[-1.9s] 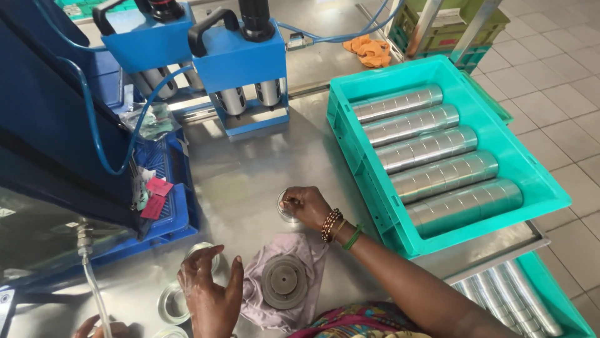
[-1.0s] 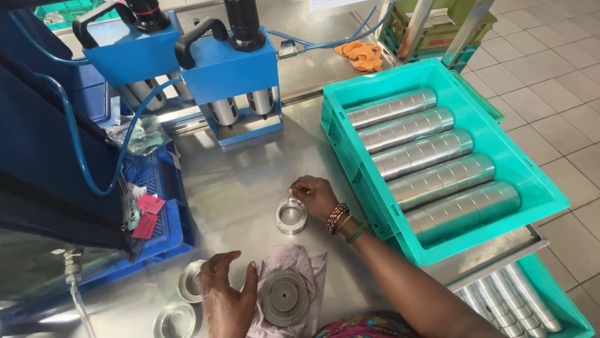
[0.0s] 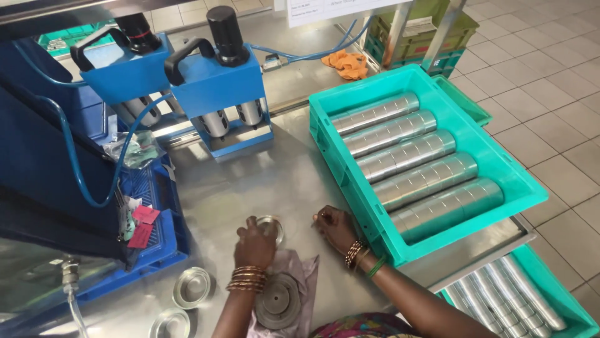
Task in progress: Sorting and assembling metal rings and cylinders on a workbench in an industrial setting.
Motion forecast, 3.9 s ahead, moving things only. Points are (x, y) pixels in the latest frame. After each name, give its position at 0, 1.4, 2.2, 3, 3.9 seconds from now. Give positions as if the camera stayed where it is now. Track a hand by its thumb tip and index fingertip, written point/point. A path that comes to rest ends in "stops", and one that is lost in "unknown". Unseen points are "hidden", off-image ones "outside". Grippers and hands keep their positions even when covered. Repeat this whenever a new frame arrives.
thin metal pin: (315, 222) (316, 227) (339, 291) hidden hidden
machined steel ring: (268, 230) (278, 289) (191, 262) hidden hidden
left hand: (274, 224)/(254, 217) (300, 301)/(274, 269) (216, 263)/(185, 253) (403, 183)/(389, 161) (398, 167)/(376, 148)
right hand: (313, 215)/(318, 222) (311, 225)/(316, 229) (334, 277)/(334, 259) (398, 172)/(396, 145) (415, 142)/(423, 132)

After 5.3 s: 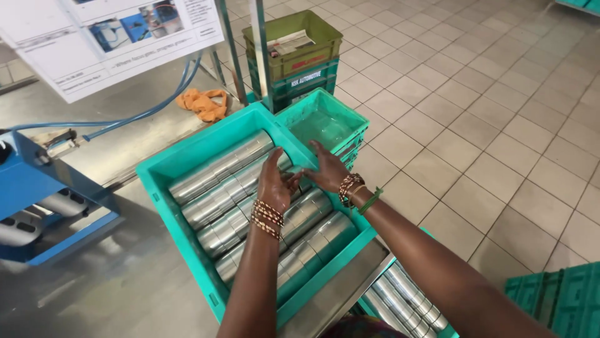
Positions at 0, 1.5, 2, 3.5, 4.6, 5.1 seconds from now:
machined steel ring: hidden (195, 211) (81, 314) (42, 319) stops
machined steel ring: hidden hidden (248, 190) (121, 248) (100, 254) (100, 254)
left hand: (281, 149)/(281, 158) (196, 208)/(173, 188) (101, 319)/(72, 294) (144, 261)/(121, 242) outside (6, 336)/outside
right hand: (304, 174)/(314, 138) (280, 191)/(291, 169) (244, 191)/(264, 180) (272, 173)/(291, 164) (254, 188)/(275, 176) (250, 204)/(263, 189)

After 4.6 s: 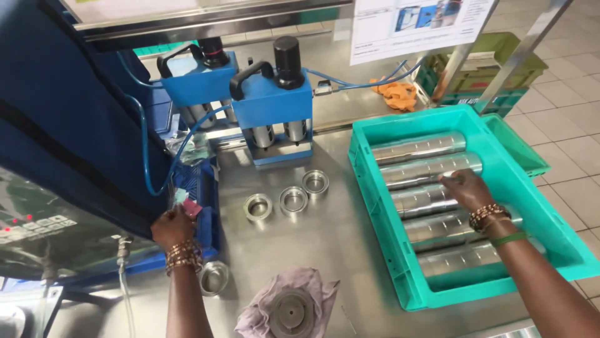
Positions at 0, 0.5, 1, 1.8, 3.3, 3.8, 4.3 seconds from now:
machined steel ring: (293, 200) (293, 200) (293, 200) (293, 200) (308, 174) (320, 172) (320, 172)
machined steel ring: hidden hidden (358, 199) (326, 190) (337, 193) stops
machined steel ring: hidden hidden (326, 220) (296, 226) (305, 233) stops
machined steel ring: hidden hidden hidden hidden (418, 202) (416, 198) (360, 242)
left hand: (181, 203)/(183, 211) (266, 199)/(239, 189) (347, 225)/(321, 206) (280, 216)/(297, 220) (299, 194)/(286, 177) (306, 223)/(301, 216) (382, 262)/(337, 212)
right hand: (436, 180)/(453, 178) (435, 191)/(447, 184) (336, 201)/(342, 192) (325, 209)/(316, 193) (408, 186)/(424, 182) (403, 189)/(412, 182) (372, 215)/(371, 208)

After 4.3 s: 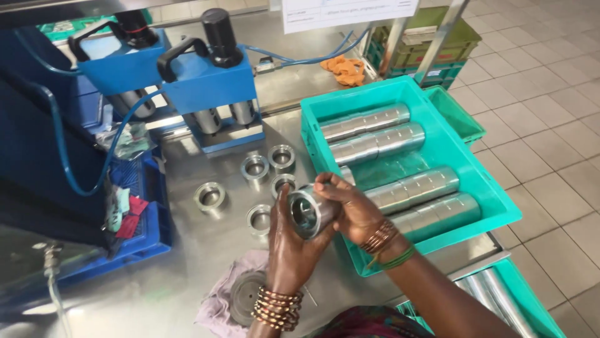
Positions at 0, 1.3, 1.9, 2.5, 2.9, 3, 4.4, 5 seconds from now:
machined steel ring: (262, 220) (233, 202) (229, 184) (224, 172) stops
machined steel ring: (307, 212) (259, 185) (255, 165) stops
machined steel ring: (324, 204) (285, 198) (281, 191) stops
machined steel ring: hidden (353, 179) (355, 174) (285, 218) (245, 198) (244, 192) stops
machined steel ring: hidden hidden hidden hidden hidden hidden (380, 190) (297, 192)
machined steel ring: hidden hidden hidden hidden hidden hidden (394, 188) (359, 182)
left hand: (332, 229)/(286, 186) (262, 203)/(207, 197) (263, 190)/(214, 183) (285, 216)/(276, 201) (236, 217)/(222, 210) (246, 204)/(237, 200) (384, 194)/(371, 171) (282, 191)/(268, 175)
right hand: (321, 186)/(321, 179) (263, 202)/(283, 168) (346, 162)/(354, 154) (291, 195)/(285, 194) (242, 217)/(230, 207) (258, 197)/(252, 186) (380, 179)/(377, 163) (367, 176)/(352, 155)

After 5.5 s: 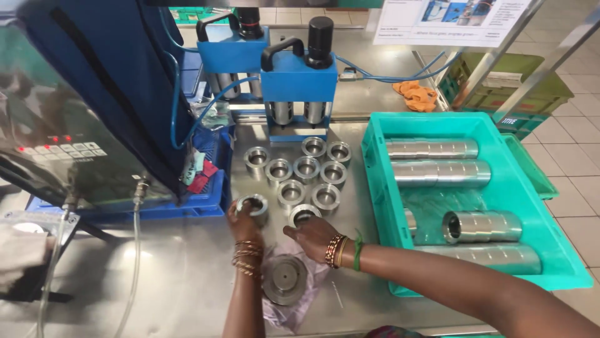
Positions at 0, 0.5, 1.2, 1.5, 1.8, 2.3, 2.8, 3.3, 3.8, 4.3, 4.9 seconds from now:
machined steel ring: (251, 207) (271, 182) (259, 181) (254, 165) stops
machined steel ring: hidden (270, 204) (272, 200) (269, 187) stops
machined steel ring: (305, 217) (309, 209) (299, 208) (291, 201) (286, 202) (294, 199) (289, 197) stops
machined steel ring: (409, 223) (409, 223) (410, 221) (412, 202) (324, 220) (322, 216) (319, 211) stops
machined steel ring: hidden hidden hidden hidden hidden hidden (492, 214) (496, 221) (511, 203) (363, 196) (351, 183)
machined steel ring: hidden hidden hidden hidden hidden hidden (470, 215) (472, 223) (486, 204) (364, 210) (359, 227)
machined steel ring: hidden hidden hidden hidden hidden hidden (444, 216) (440, 225) (469, 202) (328, 235) (315, 234)
machined steel ring: hidden hidden hidden hidden hidden hidden (434, 215) (432, 224) (467, 197) (320, 233) (301, 236)
left hand: (247, 202)/(239, 199) (233, 182)/(239, 180) (298, 205)/(260, 183) (295, 198)/(258, 170) (279, 202)/(250, 193) (337, 211)/(319, 196) (462, 201)/(439, 198) (442, 212)/(444, 213) (478, 189)/(460, 173) (327, 217)/(313, 206) (302, 225)/(298, 212)
right hand: (306, 242)/(290, 233) (271, 222)/(255, 215) (399, 209)/(406, 201) (409, 194)/(411, 188) (321, 228)/(318, 211) (437, 206)/(440, 179) (477, 205)/(502, 188) (477, 211)/(517, 190) (500, 192)/(491, 181) (353, 205)/(350, 189) (351, 236)/(342, 225)

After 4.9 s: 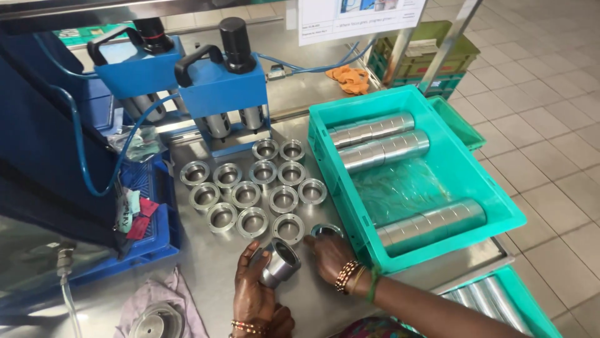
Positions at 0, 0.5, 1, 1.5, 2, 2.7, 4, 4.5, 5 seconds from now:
thin metal pin: (313, 311) (313, 311) (313, 311) (313, 311) (313, 311) (313, 311) (313, 311) (285, 280) (256, 249)
machined steel ring: (325, 235) (316, 221) (316, 221) (316, 221) (316, 221) (316, 221) (316, 221) (316, 221) hidden
machined steel ring: (283, 258) (298, 260) (310, 248) (299, 249) (299, 254) stops
machined steel ring: (268, 269) (285, 269) (266, 274) (259, 258) (257, 266) stops
left hand: (266, 258)/(259, 243) (207, 237)/(203, 231) (208, 232)/(208, 230) (220, 224)/(213, 219) (237, 232)/(234, 229) (244, 244)/(244, 240) (212, 257)/(209, 248) (201, 283)/(197, 269) (259, 269)/(261, 266)
right hand: (320, 250)/(308, 240) (292, 256)/(301, 261) (304, 268)/(304, 255) (294, 271)/(294, 254) (303, 253)/(291, 234) (291, 229)/(287, 227) (242, 305)/(242, 292) (243, 320)/(246, 312) (257, 251)/(254, 250)

